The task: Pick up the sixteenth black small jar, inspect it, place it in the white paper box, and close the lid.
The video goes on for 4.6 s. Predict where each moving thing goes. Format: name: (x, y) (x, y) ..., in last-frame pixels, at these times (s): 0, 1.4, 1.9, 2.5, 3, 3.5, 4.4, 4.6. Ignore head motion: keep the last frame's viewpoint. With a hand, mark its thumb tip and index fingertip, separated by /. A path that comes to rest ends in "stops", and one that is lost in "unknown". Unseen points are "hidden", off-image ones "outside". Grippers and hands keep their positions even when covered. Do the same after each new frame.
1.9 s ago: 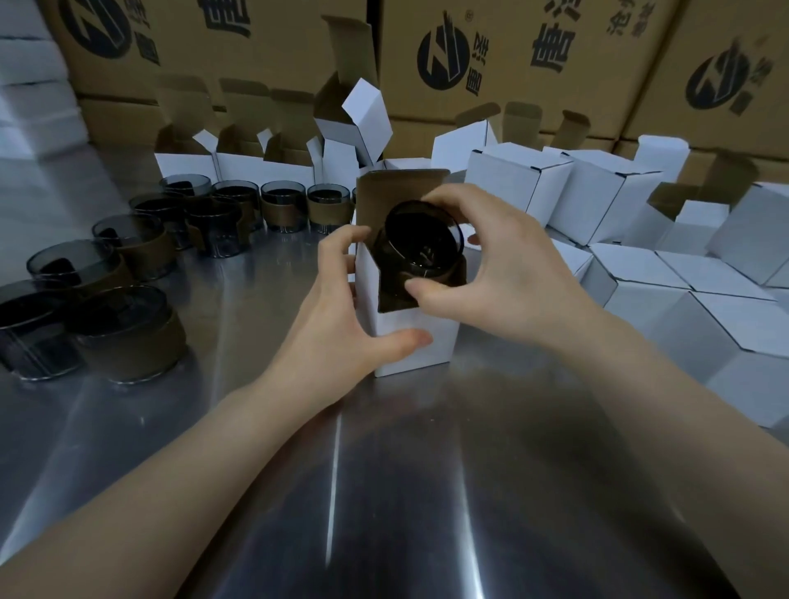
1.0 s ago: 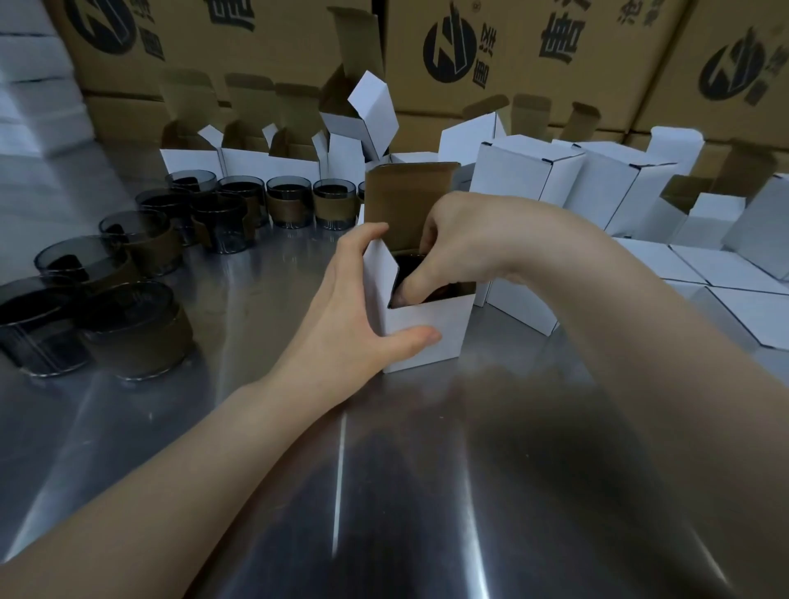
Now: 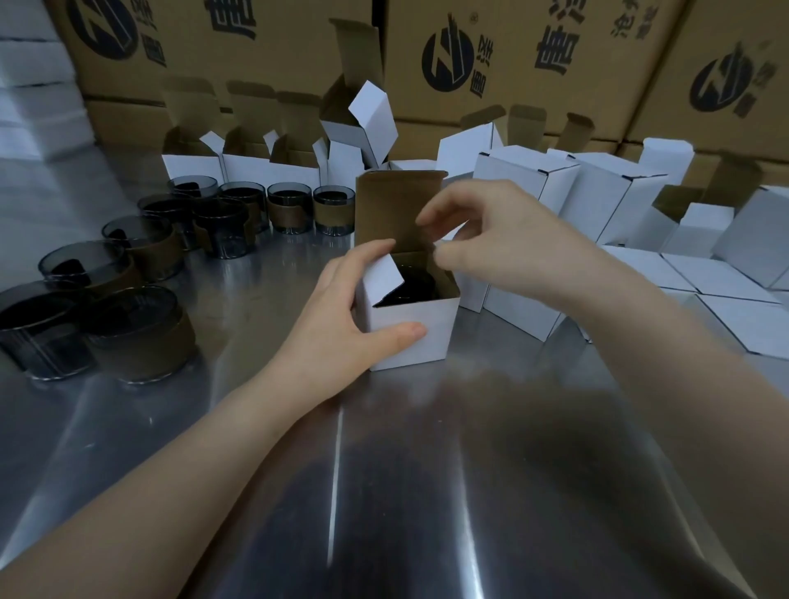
white paper box: (408, 314) (407, 318) (407, 316) (406, 315) (404, 312) (404, 241) (385, 170) (401, 169)
left hand: (425, 328)/(401, 239) (394, 287)/(402, 258) (398, 300)/(411, 275) (406, 297)/(417, 293) (393, 300)/(388, 249) (312, 259)/(343, 263) (348, 288)/(372, 296) (365, 315)/(371, 317)
right hand: (426, 249)/(409, 224) (432, 282)/(431, 263) (431, 295)/(434, 274) (429, 290)/(439, 295) (407, 316)/(427, 286) (403, 239)/(433, 191) (387, 158)/(404, 114) (231, 228)/(244, 180)

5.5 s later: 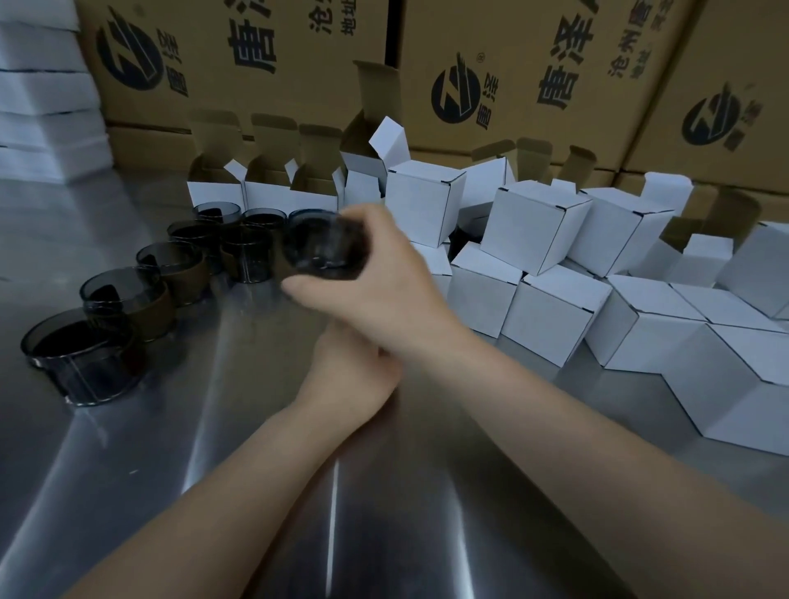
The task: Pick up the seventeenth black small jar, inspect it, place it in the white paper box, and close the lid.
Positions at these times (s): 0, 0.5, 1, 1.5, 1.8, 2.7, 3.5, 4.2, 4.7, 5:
dark glass jar with brown sleeve: (325, 245) (438, 293) (437, 294) (444, 294) (447, 296) (456, 290) (534, 229) (492, 237) (471, 252) (484, 257)
white paper box: (371, 153) (371, 153) (371, 153) (371, 153) (379, 148) (369, 120) (418, 301) (424, 331) (452, 349) (464, 360)
left hand: (396, 344)/(387, 320) (425, 338)/(409, 272) (445, 330)/(419, 265) (385, 278)/(393, 205) (364, 164)/(379, 156) (381, 106)/(374, 84) (432, 333)/(445, 291) (446, 319)/(416, 237) (453, 357)/(434, 262) (474, 379)/(435, 268)
right hand: (283, 285)/(325, 232) (406, 327)/(443, 266) (421, 321)/(443, 253) (436, 308)/(442, 281) (437, 306)/(442, 282) (457, 296)/(447, 277) (555, 226)/(508, 224) (488, 261)/(493, 216) (481, 266)/(471, 228) (487, 268)/(479, 225)

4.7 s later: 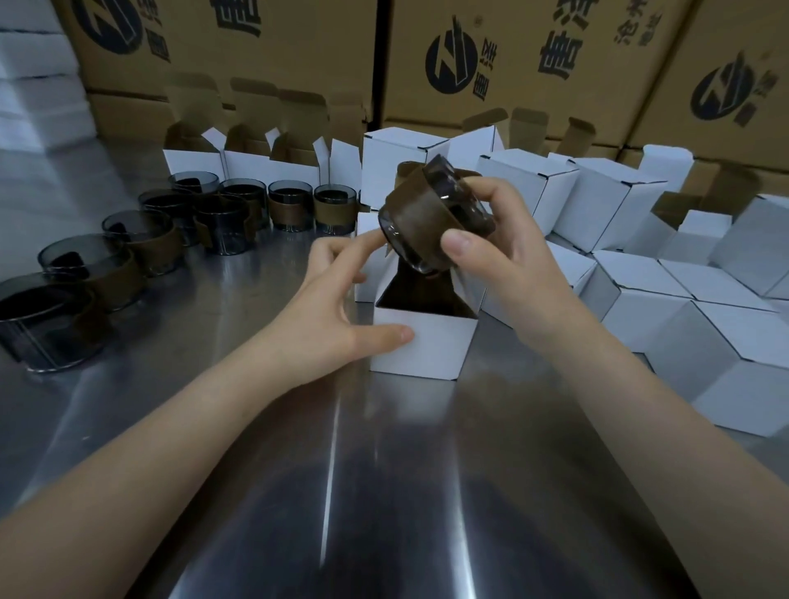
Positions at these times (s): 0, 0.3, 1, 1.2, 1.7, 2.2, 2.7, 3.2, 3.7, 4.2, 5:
dark glass jar with brown sleeve: (433, 216) (445, 221) (433, 267) (434, 274) hidden hidden hidden hidden hidden hidden hidden
white paper box: (425, 324) (436, 334) (430, 337) (431, 335) (429, 335) (411, 319) (411, 317) (411, 319) (410, 317) (409, 315) (415, 303)
left hand: (421, 330)/(401, 229) (437, 351)/(403, 236) (431, 353)/(398, 244) (432, 355)/(404, 246) (426, 354)/(419, 254) (406, 326)/(406, 267) (395, 288)/(348, 201) (397, 288)/(392, 255) (394, 301)/(410, 278) (411, 324)/(412, 295) (387, 300)/(410, 279)
right hand: (441, 230)/(438, 192) (446, 232)/(445, 188) (428, 305)/(430, 240) (412, 305)/(463, 270) (399, 315)/(450, 293) (422, 268)/(417, 261) (490, 176)/(447, 207) (442, 279)/(443, 257) (441, 297)/(442, 282) (443, 302)/(442, 301) (414, 314)/(443, 292)

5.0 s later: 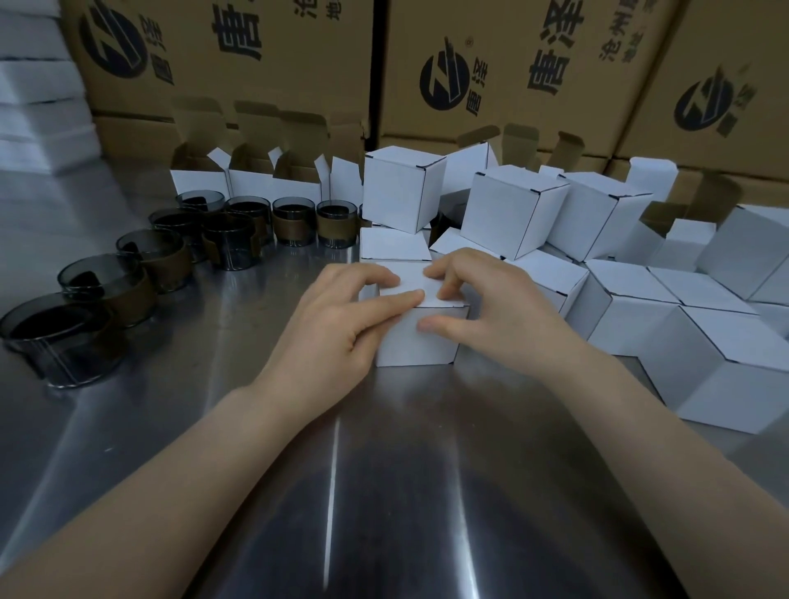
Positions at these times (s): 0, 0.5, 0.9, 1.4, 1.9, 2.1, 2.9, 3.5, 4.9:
white paper box: (418, 314) (435, 309) (445, 292) (453, 292) stops
dark glass jar with brown sleeve: (231, 241) (231, 241) (231, 241) (244, 246) (256, 250) (304, 259) (356, 285) (358, 281) (404, 218)
white paper box: (300, 179) (300, 179) (300, 179) (300, 179) (300, 179) (300, 179) (310, 164) (309, 154) (390, 322)
left hand: (392, 311)/(413, 291) (384, 319)/(414, 288) (361, 313)/(388, 312) (243, 235)/(225, 212) (243, 245)/(242, 241) (290, 260)/(299, 253) (349, 190)/(335, 171) (328, 159)/(314, 130) (404, 309)/(349, 219)
right hand: (417, 324)/(444, 302) (438, 312)/(431, 285) (470, 294)/(458, 269) (441, 299)/(411, 284) (382, 335)/(358, 303) (326, 324)/(359, 249) (321, 309)/(352, 270) (321, 305)/(350, 266) (408, 220)/(408, 183)

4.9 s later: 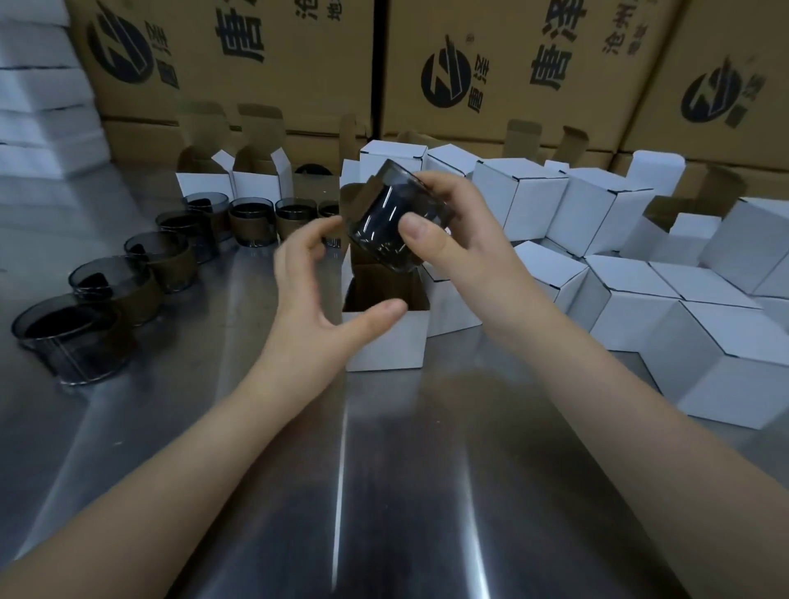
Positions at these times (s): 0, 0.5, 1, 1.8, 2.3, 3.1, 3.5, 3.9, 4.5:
dark glass jar with brown sleeve: (397, 217) (406, 247) (388, 266) (396, 281) hidden hidden hidden hidden hidden
white paper box: (386, 319) (397, 321) (394, 324) (399, 329) (399, 327) (394, 324) (393, 324) (393, 323) (382, 304)
left hand: (400, 306)/(346, 219) (408, 331)/(364, 247) (408, 336)/(363, 235) (408, 337)/(378, 246) (386, 294)/(393, 268) (388, 295)/(394, 270) (388, 307)/(404, 286) (395, 331)/(403, 306) (373, 307)/(388, 284)
right hand: (402, 218)/(404, 182) (389, 273)/(401, 201) (378, 296)/(396, 252) (374, 313)/(404, 282) (412, 229)/(434, 241) (419, 290)/(421, 273) (415, 305)/(418, 291) (420, 300)/(424, 312) (407, 293)/(415, 292)

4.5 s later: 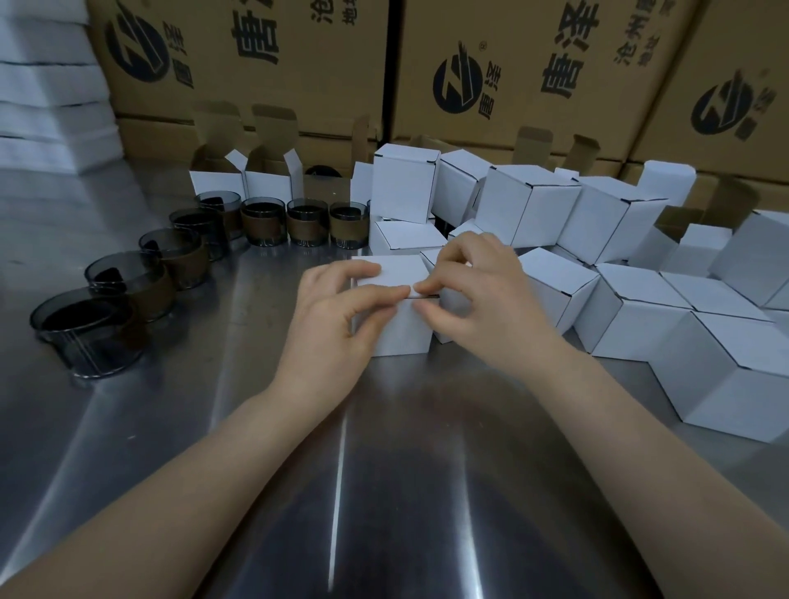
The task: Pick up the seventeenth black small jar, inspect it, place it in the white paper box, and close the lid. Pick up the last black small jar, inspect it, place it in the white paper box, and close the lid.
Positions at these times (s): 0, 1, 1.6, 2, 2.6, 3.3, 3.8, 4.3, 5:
white paper box: (396, 306) (383, 279) (385, 276) (387, 276) (389, 288) (389, 288) (389, 288) (389, 288) hidden
white paper box: (272, 174) (280, 164) (283, 167) (301, 158) (371, 157) (440, 326) (440, 341) (442, 342) (431, 371)
dark glass jar with brown sleeve: (129, 287) (129, 287) (129, 287) (129, 287) (129, 287) (129, 287) (167, 254) (201, 224) (499, 265)
left hand: (385, 309)/(401, 287) (308, 186)/(308, 166) (320, 177)/(303, 159) (319, 161)/(303, 137) (391, 178)/(390, 115) (276, 256)/(264, 220) (181, 273)/(152, 259) (225, 242)/(194, 204) (516, 256)/(493, 205)
right hand: (420, 297)/(427, 295) (406, 270)/(407, 275) (406, 272)/(408, 278) (407, 272)/(408, 275) (414, 226)/(485, 135) (456, 346)/(467, 251) (458, 361)/(462, 275) (458, 362)/(479, 253) (450, 348)/(452, 281)

